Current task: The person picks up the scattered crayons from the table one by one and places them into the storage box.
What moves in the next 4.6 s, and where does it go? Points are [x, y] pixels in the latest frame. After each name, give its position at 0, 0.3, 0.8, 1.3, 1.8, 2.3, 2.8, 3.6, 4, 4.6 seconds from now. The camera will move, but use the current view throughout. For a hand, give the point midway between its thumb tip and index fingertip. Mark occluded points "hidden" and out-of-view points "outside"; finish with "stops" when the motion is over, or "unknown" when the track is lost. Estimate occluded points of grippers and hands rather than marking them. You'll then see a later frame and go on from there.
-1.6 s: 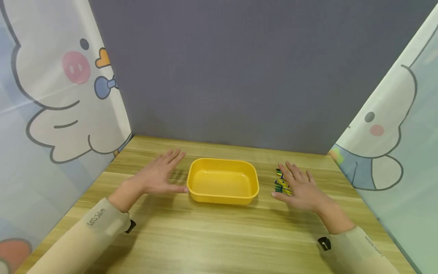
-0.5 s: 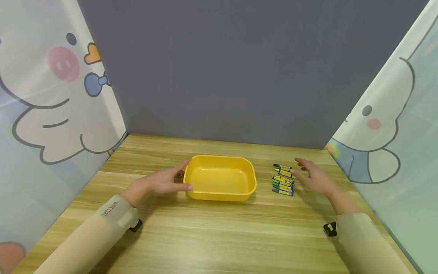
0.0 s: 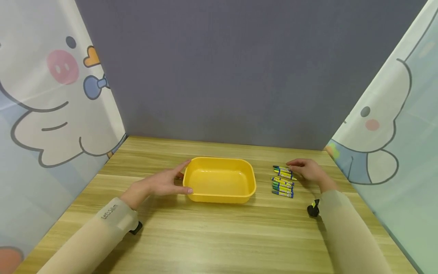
dark blue crayon: [281, 167] [281, 167] [285, 169] [287, 167] [276, 157] [241, 154] [215, 156] [200, 171] [202, 177] [202, 174]
right hand: [291, 167] [291, 169] [295, 170] [295, 170] [283, 159] [248, 157] [220, 158] [203, 172] [204, 179] [206, 177]

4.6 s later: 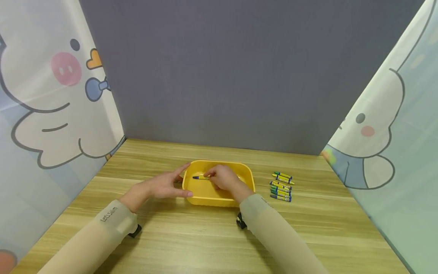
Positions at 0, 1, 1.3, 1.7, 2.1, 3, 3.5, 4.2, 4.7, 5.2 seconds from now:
teal green crayon: [283, 175] [283, 175] [283, 175] [283, 175] [283, 176] [270, 161] [236, 160] [199, 176] [201, 182] [201, 181]
right hand: [206, 180] [247, 158] [272, 165] [288, 174] [291, 177] [274, 163] [241, 162] [202, 177] [203, 184] [202, 182]

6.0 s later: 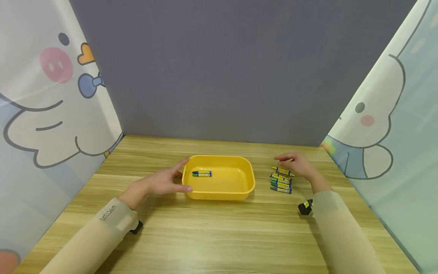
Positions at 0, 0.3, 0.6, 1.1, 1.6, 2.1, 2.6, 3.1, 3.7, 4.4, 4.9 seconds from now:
yellow crayon: [281, 170] [281, 170] [282, 169] [282, 166] [252, 153] [211, 158] [199, 172] [201, 178] stops
right hand: [279, 162] [288, 168] [288, 168] [288, 167] [255, 154] [214, 159] [201, 174] [201, 180] [213, 163] [284, 168] [289, 175]

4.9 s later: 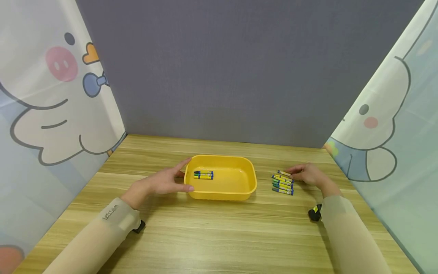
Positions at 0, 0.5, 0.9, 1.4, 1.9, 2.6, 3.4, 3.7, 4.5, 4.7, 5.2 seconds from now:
pale yellow crayon: [286, 174] [274, 164] [243, 160] [211, 168] [203, 177] stops
golden yellow crayon: [283, 178] [283, 178] [283, 178] [283, 178] [283, 178] [283, 178] [283, 178] [283, 178] [285, 172] [278, 165] [237, 163]
right hand: [290, 176] [276, 166] [246, 162] [212, 171] [204, 179] [202, 182] [272, 169] [290, 179] [293, 175] [286, 169] [244, 166]

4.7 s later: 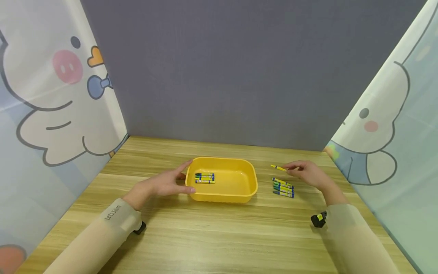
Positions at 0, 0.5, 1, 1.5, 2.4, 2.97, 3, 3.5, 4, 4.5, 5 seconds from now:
golden yellow crayon: [279, 167] [238, 165] [204, 173] [203, 183] stops
light-tipped crayon in yellow wrapper: [283, 183] [283, 183] [283, 183] [283, 183] [283, 183] [283, 183] [283, 183] [285, 181] [284, 177] [261, 163] [231, 162]
right hand: [286, 171] [245, 168] [210, 177] [206, 186] [225, 169] [280, 178] [281, 179] [288, 182] [287, 178] [264, 165] [234, 164]

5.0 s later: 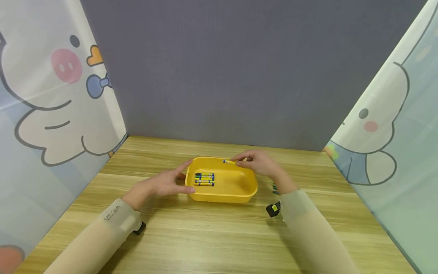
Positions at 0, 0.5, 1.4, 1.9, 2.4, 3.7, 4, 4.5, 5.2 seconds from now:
light-tipped crayon in yellow wrapper: [231, 162] [209, 173] [205, 186] stops
bright green crayon: [283, 185] [283, 185] [283, 185] [283, 185] [283, 185] [286, 183] [287, 182] [271, 169] [222, 168]
right hand: [233, 164] [210, 176] [204, 189] [204, 187] [212, 179] [292, 186] [292, 186] [275, 172] [224, 171]

